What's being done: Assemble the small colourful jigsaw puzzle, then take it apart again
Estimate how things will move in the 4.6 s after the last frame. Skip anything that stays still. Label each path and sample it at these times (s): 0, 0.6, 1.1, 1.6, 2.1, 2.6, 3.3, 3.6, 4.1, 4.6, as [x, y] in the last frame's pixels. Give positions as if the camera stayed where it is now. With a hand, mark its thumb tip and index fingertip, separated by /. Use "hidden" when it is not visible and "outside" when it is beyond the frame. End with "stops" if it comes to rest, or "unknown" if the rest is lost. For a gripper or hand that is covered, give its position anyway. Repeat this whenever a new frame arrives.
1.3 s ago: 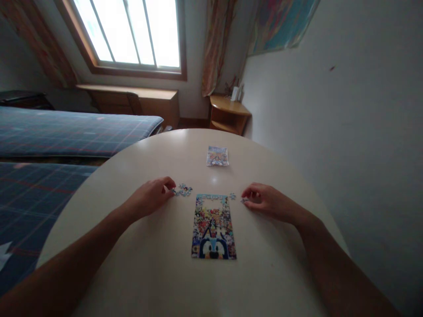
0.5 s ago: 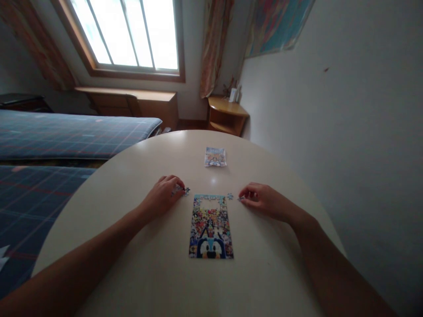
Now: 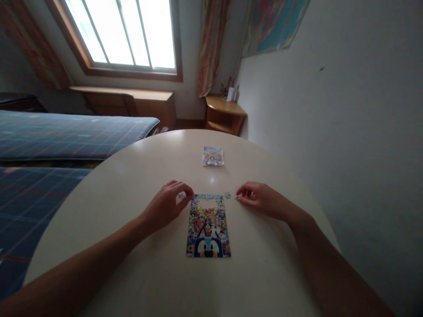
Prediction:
small colourful jigsaw puzzle: [208, 225] [208, 225] [208, 225] [208, 225] [209, 226] [213, 237] stops
blue patterned jigsaw piece: [169, 194] [169, 194] [169, 194] [169, 194] [169, 194] [169, 194] [168, 195] [168, 195] [167, 198] [187, 202]
left hand: [191, 197]/[192, 198] [216, 228]/[216, 230] [213, 238]/[217, 228] [207, 243]/[215, 239] [207, 242]/[216, 236] [212, 261]/[223, 250] [171, 192]/[172, 187] [168, 195]/[169, 194] [165, 201]/[165, 201] [187, 200]/[186, 201]
right hand: [240, 199]/[238, 198] [229, 224]/[229, 223] [224, 233]/[225, 231] [223, 230]/[221, 231] [233, 208]/[230, 210] [241, 201]/[240, 200] [241, 204]/[238, 203] [241, 202]/[238, 202] [240, 198]/[236, 197] [229, 198]/[226, 198]

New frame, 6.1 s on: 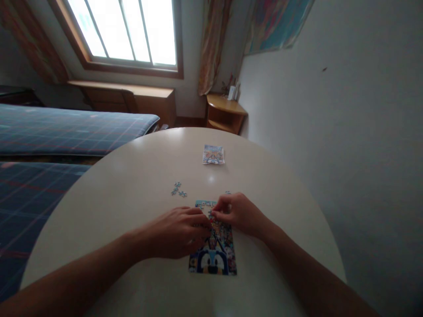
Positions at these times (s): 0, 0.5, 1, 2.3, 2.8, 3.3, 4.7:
light blue jigsaw piece: [238, 196] [238, 196] [238, 196] [237, 198] [225, 199] [224, 199] [225, 205]
light blue jigsaw piece: [174, 192] [174, 192] [174, 192] [174, 192] [177, 193] [190, 198] [199, 203]
left hand: [205, 242]/[210, 241] [204, 242]/[209, 241] [202, 229]/[208, 228] [172, 192]/[173, 189] [173, 196]/[176, 192] [187, 196]/[187, 197] [194, 203]/[199, 204]
right hand: [215, 214]/[215, 216] [215, 214]/[212, 213] [233, 200]/[229, 197] [240, 201]/[236, 198] [227, 196]/[227, 196] [227, 195]/[222, 194] [227, 207]/[225, 208]

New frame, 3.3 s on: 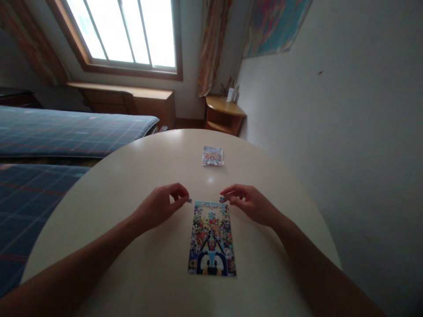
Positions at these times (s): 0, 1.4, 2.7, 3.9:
light blue jigsaw piece: [223, 200] [224, 206] [208, 208] hidden
light blue jigsaw piece: [190, 200] [198, 204] [204, 208] [215, 216]
left hand: [186, 198]/[186, 199] [194, 204]/[198, 205] [202, 210]/[202, 210] [208, 229]/[216, 225]
right hand: [226, 196]/[221, 196] [227, 209]/[224, 209] [212, 213]/[208, 209] [221, 215]/[218, 217]

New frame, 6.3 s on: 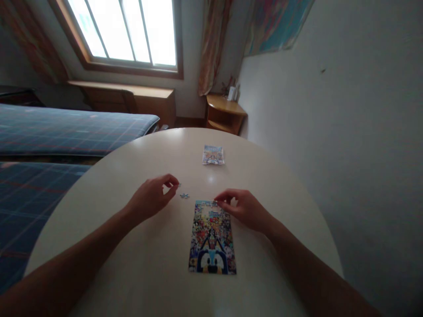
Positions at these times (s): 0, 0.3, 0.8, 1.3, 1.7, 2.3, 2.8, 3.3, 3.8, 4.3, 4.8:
light blue jigsaw piece: [215, 202] [208, 210] [202, 208] [212, 203] [206, 212] [203, 203] [204, 205] [206, 207] [206, 210] stops
left hand: [177, 186]/[177, 185] [192, 220]/[200, 201] [194, 228]/[205, 209] [195, 228]/[204, 208] [195, 228]/[205, 209] [198, 215]/[203, 204] [200, 208]/[201, 208] [200, 207]/[200, 211] [202, 212]/[201, 215] [202, 215]/[202, 217] [201, 215]/[203, 213]
right hand: [219, 204]/[214, 204] [210, 211]/[208, 211] [203, 212]/[202, 211] [214, 203]/[211, 205] [207, 217]/[206, 213] [208, 205]/[206, 206] [209, 207]/[205, 207] [208, 210]/[207, 209] [210, 213]/[208, 210] [213, 214]/[209, 211] [211, 215]/[208, 215]

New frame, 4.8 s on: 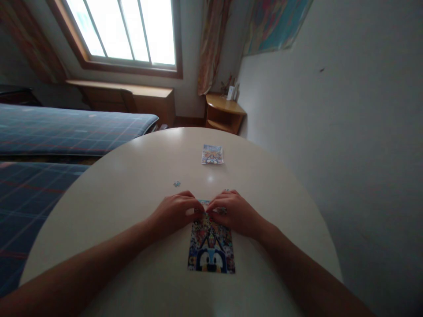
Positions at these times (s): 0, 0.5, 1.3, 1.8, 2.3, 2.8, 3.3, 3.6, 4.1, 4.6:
light blue jigsaw piece: [185, 195] [185, 195] [185, 195] [185, 195] [186, 198] [188, 196] [200, 200] [202, 203] [212, 203] [216, 201]
left hand: [200, 215]/[203, 212] [197, 213]/[200, 211] [187, 201]/[193, 197] [181, 196]/[182, 189] [185, 199]/[184, 199] [186, 198]/[187, 198] [199, 200]/[199, 198] [201, 206]/[202, 200] [199, 205]/[201, 204] [199, 215]/[204, 208]
right hand: [211, 214]/[207, 214] [208, 215]/[206, 215] [233, 196]/[230, 192] [231, 195]/[227, 192] [231, 195]/[229, 192] [234, 195]/[229, 196] [210, 205]/[207, 195] [204, 211]/[202, 204] [214, 204]/[217, 203] [220, 201]/[219, 200]

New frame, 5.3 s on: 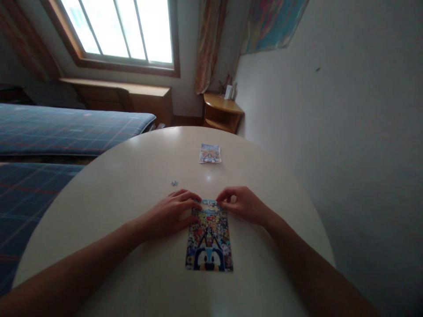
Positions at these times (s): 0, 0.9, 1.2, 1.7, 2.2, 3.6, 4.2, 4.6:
light blue jigsaw piece: hidden hidden hidden hidden [227, 191] [230, 195] [221, 196] [215, 204]
left hand: [197, 218]/[202, 212] [197, 220]/[202, 212] [197, 219]/[203, 210] [199, 220]/[209, 207] [203, 225]/[210, 209] [206, 229]/[214, 209] stops
right hand: [219, 204]/[217, 204] [214, 206]/[211, 206] [214, 207]/[210, 207] [215, 206]/[210, 208] [229, 193]/[227, 192] [229, 200]/[228, 195] [225, 198]/[221, 198] [218, 205]/[214, 206]

